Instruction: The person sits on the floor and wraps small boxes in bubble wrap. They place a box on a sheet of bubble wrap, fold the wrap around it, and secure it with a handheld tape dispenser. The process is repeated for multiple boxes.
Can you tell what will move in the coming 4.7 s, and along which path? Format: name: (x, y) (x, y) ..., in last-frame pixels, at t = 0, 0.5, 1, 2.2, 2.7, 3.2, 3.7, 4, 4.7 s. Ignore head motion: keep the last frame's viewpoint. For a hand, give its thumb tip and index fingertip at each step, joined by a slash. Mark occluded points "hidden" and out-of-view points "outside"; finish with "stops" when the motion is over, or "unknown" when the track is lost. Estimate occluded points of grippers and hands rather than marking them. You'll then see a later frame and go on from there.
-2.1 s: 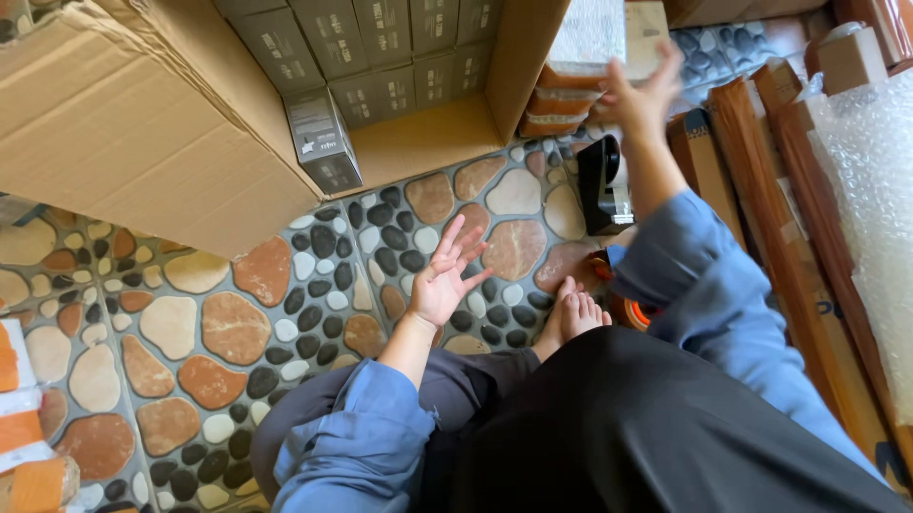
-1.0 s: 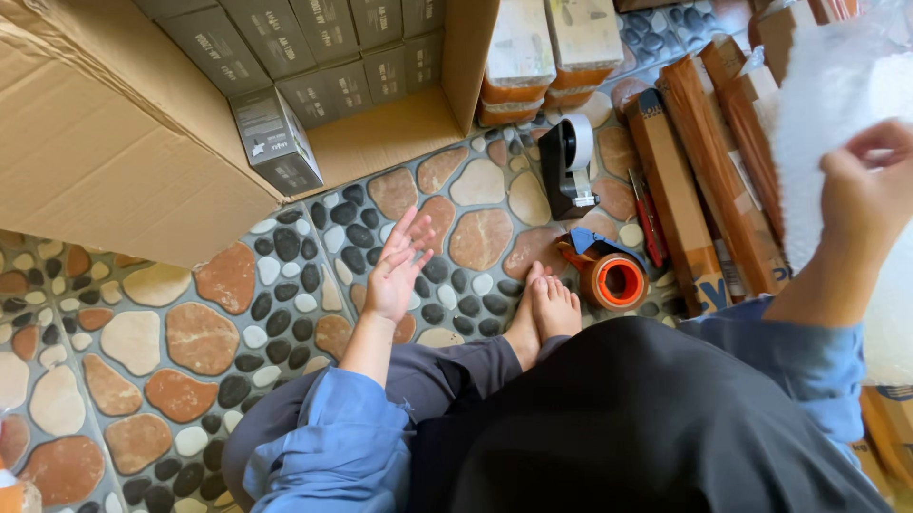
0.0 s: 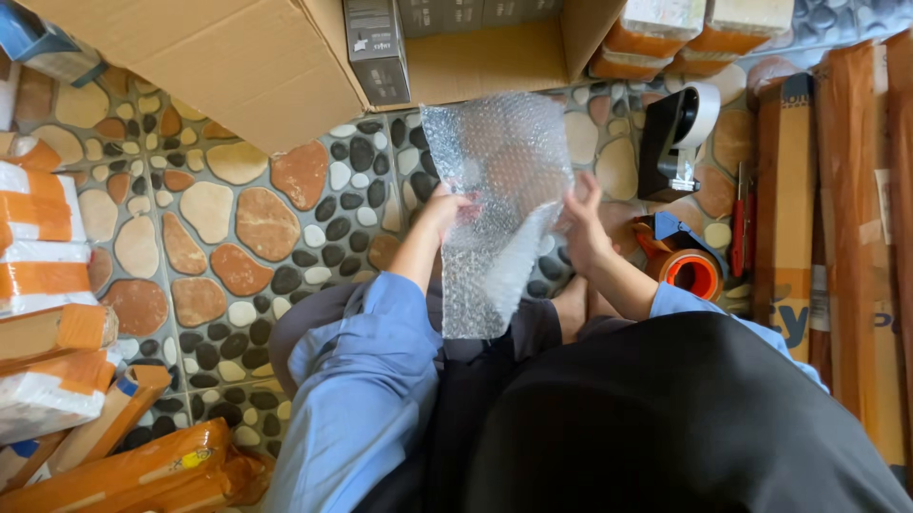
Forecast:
bubble wrap sheet: (496, 207) (511, 219) (503, 220) (507, 233) (507, 233) (507, 233) (507, 233) (500, 220) (499, 217)
small gray and white product box: (377, 51) (377, 51) (377, 51) (517, 168) (503, 158) (498, 162) (499, 176) stops
left hand: (474, 204)/(465, 179) (456, 204)/(436, 169) (432, 106)/(397, 45) (468, 175)/(463, 175) (479, 205)/(457, 170) (476, 205)/(452, 174) (495, 242)/(455, 188) (514, 331)/(505, 308) (508, 265)/(498, 278)
right hand: (561, 196)/(572, 170) (559, 235)/(563, 194) (578, 239)/(556, 209) (534, 183)/(566, 132) (510, 184)/(529, 157) (506, 186)/(523, 159) (530, 224)/(560, 179) (529, 338)/(513, 293) (539, 265)/(536, 263)

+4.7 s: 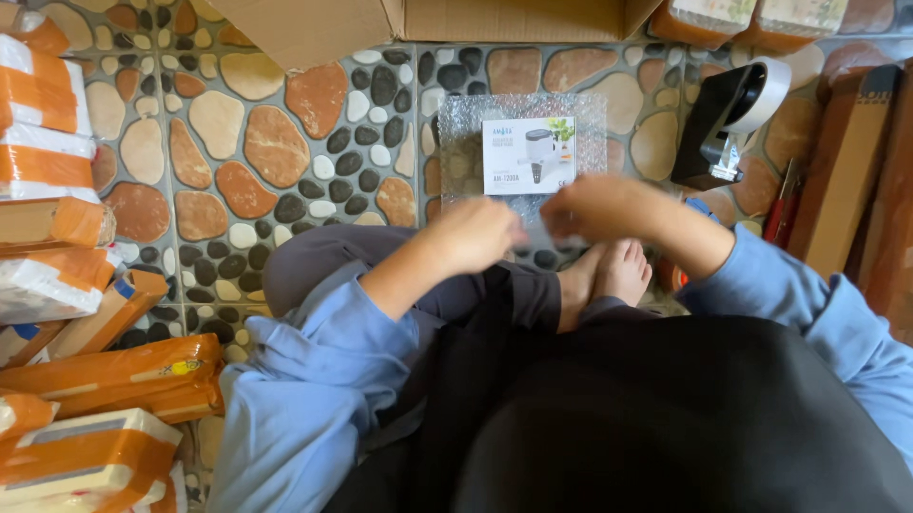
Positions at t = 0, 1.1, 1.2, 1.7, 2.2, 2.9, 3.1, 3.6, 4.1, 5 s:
bubble wrap sheet: (522, 178) (535, 149) (551, 151) (562, 148) (548, 132) (550, 145) (554, 149) (554, 150) (543, 153) (542, 163)
small gray and white product box: (529, 155) (529, 155) (529, 155) (538, 129) (560, 114) (579, 148) (583, 151) (576, 157) (562, 150) (556, 149)
left hand: (522, 230)/(510, 242) (515, 125)/(505, 122) (512, 124)/(507, 124) (508, 105)/(522, 104) (532, 91)/(524, 86) (535, 117)/(526, 108) (539, 132)/(530, 131) (541, 144)/(549, 116) (525, 177)/(552, 131) (545, 184)/(551, 171)
right hand: (555, 236)/(552, 233) (542, 92)/(531, 85) (503, 113)/(516, 105) (489, 137)/(528, 131) (500, 185)/(527, 139) (516, 192)/(517, 142) (516, 191)/(514, 144) (514, 193)/(532, 150) (542, 164)/(556, 147) (669, 158)/(679, 150)

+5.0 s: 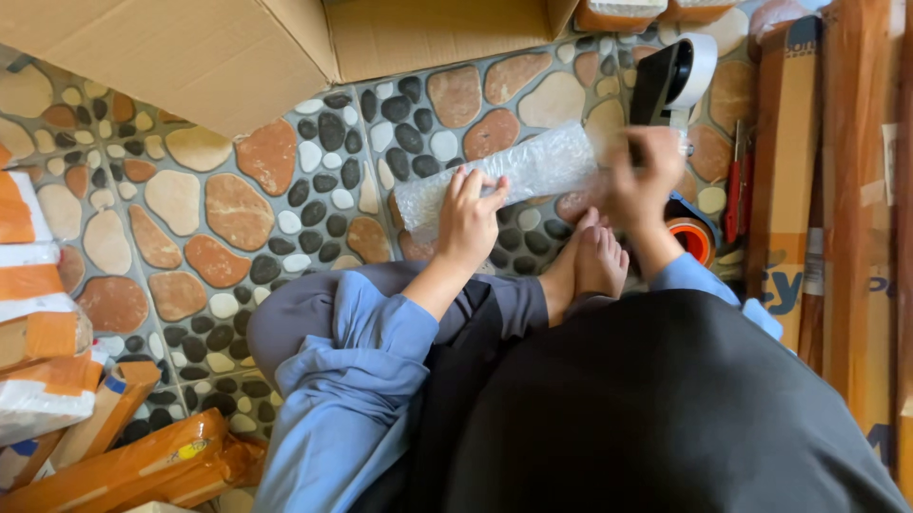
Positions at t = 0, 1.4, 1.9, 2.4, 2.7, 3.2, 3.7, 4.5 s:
bubble wrap sheet: (496, 178) (493, 183) (494, 181) (464, 162) (515, 163) (526, 189) (534, 208) (539, 200)
small gray and white product box: (496, 178) (494, 185) (496, 182) (466, 164) (520, 170) (528, 193) (535, 207) (539, 199)
left hand: (504, 197)/(507, 183) (491, 195)/(496, 201) (496, 192)/(471, 184) (362, 202)/(358, 183) (521, 218)/(498, 170) (529, 196)/(511, 191) (524, 198)/(521, 201) (532, 209)/(547, 198)
right hand: (616, 149)/(624, 141) (493, 178)/(505, 190) (504, 205)/(529, 197) (497, 209)/(516, 123) (553, 192)/(558, 133) (544, 188)/(553, 191) (544, 194)/(545, 184) (680, 118)/(683, 124)

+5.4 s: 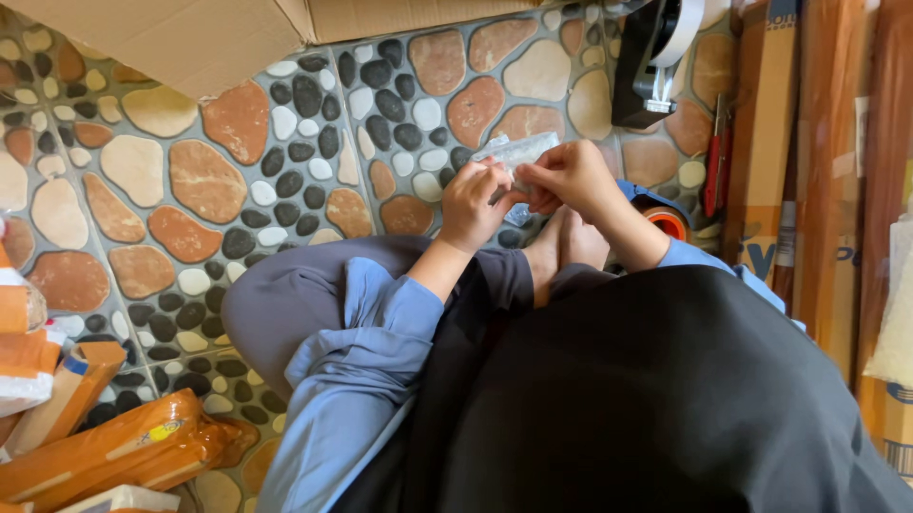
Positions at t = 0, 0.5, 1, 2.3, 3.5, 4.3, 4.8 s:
bubble wrap sheet: (518, 160) (519, 165) (534, 165) (512, 123) (500, 163) (502, 161) (509, 155)
small gray and white product box: (518, 162) (519, 165) (534, 170) (509, 134) (500, 166) (502, 161) (509, 155)
left hand: (529, 187)/(510, 184) (516, 185)/(495, 159) (516, 188)/(498, 173) (503, 178)/(487, 146) (496, 157)/(494, 144) (507, 173)/(514, 153) (519, 176)/(512, 151)
right hand: (520, 172)/(526, 185) (530, 196)/(551, 195) (557, 170)/(567, 162) (531, 178)/(547, 125) (507, 152)/(509, 135) (540, 142)/(552, 106) (669, 88)/(669, 95)

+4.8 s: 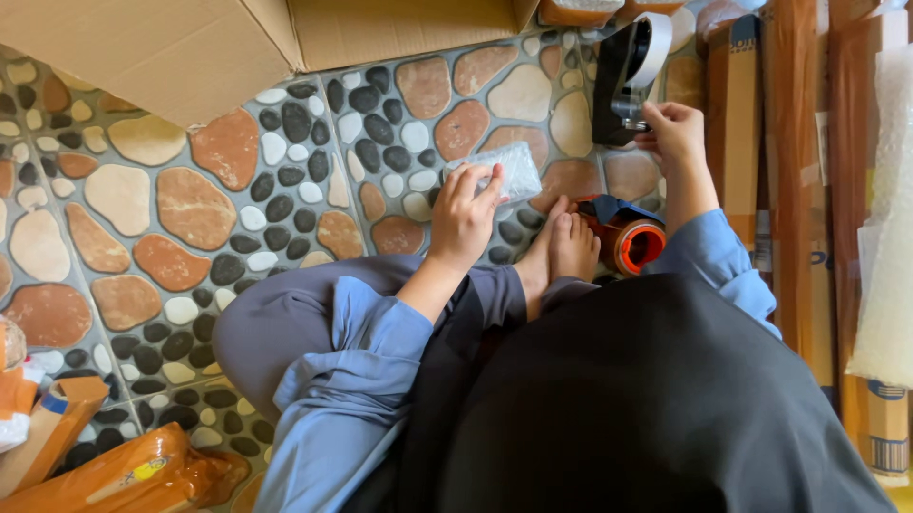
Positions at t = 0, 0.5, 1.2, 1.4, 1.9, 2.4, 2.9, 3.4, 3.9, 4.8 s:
bubble wrap sheet: (499, 174) (499, 174) (497, 170) (496, 171) (509, 185) (505, 189) (496, 190) (430, 164) (451, 165) (413, 163)
small gray and white product box: (499, 174) (499, 174) (497, 170) (496, 171) (509, 185) (505, 189) (496, 190) (430, 164) (451, 165) (413, 163)
orange and blue handheld tape dispenser: (626, 235) (626, 235) (626, 235) (626, 235) (629, 239) (599, 179) (551, 196) (515, 199) (498, 182) (494, 195)
left hand: (510, 194)/(502, 170) (514, 198)/(504, 180) (513, 205)/(486, 177) (510, 196)/(492, 171) (510, 200)/(505, 152) (508, 204)/(508, 152) (518, 237)/(531, 131) (406, 181)/(410, 115) (468, 205)/(474, 145) (390, 175)/(401, 122)
right hand: (644, 108)/(645, 114) (586, 157)/(591, 162) (503, 187)/(537, 190) (516, 194)/(541, 192) (649, 244)/(653, 217) (608, 225)/(615, 135) (565, 240)/(531, 172) (538, 236)/(502, 182) (521, 228)/(495, 162) (513, 230)/(490, 171)

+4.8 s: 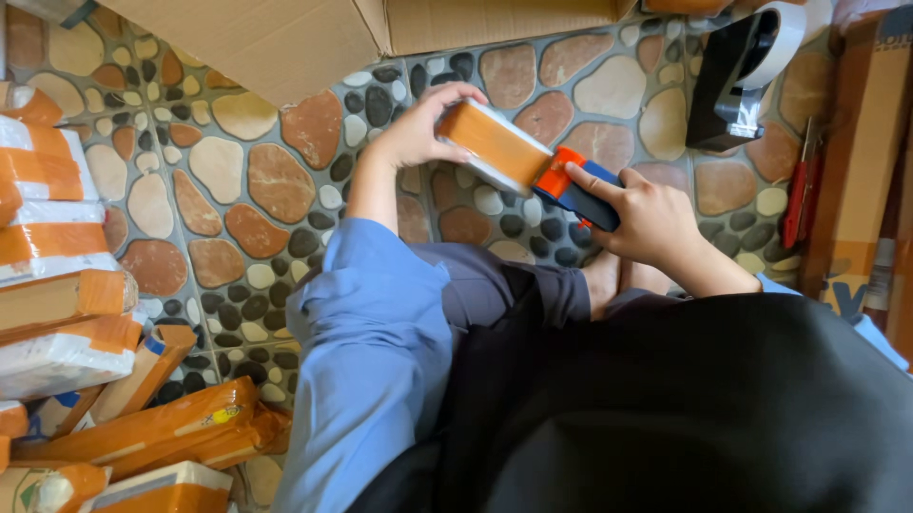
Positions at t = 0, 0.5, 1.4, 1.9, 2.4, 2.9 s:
bubble wrap sheet: (492, 147) (527, 141) (496, 129) (504, 130) (565, 157) (703, 122)
small gray and white product box: (492, 147) (527, 141) (496, 129) (504, 130) (565, 157) (703, 122)
orange and blue handheld tape dispenser: (579, 190) (575, 170) (589, 172) (669, 176) (733, 222) (733, 222)
left hand: (468, 158)/(486, 104) (532, 187)/(556, 126) (491, 176)/(540, 103) (498, 170)/(492, 88) (531, 150)/(510, 97) (542, 149)/(547, 114)
right hand: (587, 227)/(572, 162) (589, 218)/(571, 141) (590, 201)/(546, 145) (673, 197)/(663, 130) (720, 178)/(710, 147) (712, 80)/(737, 55)

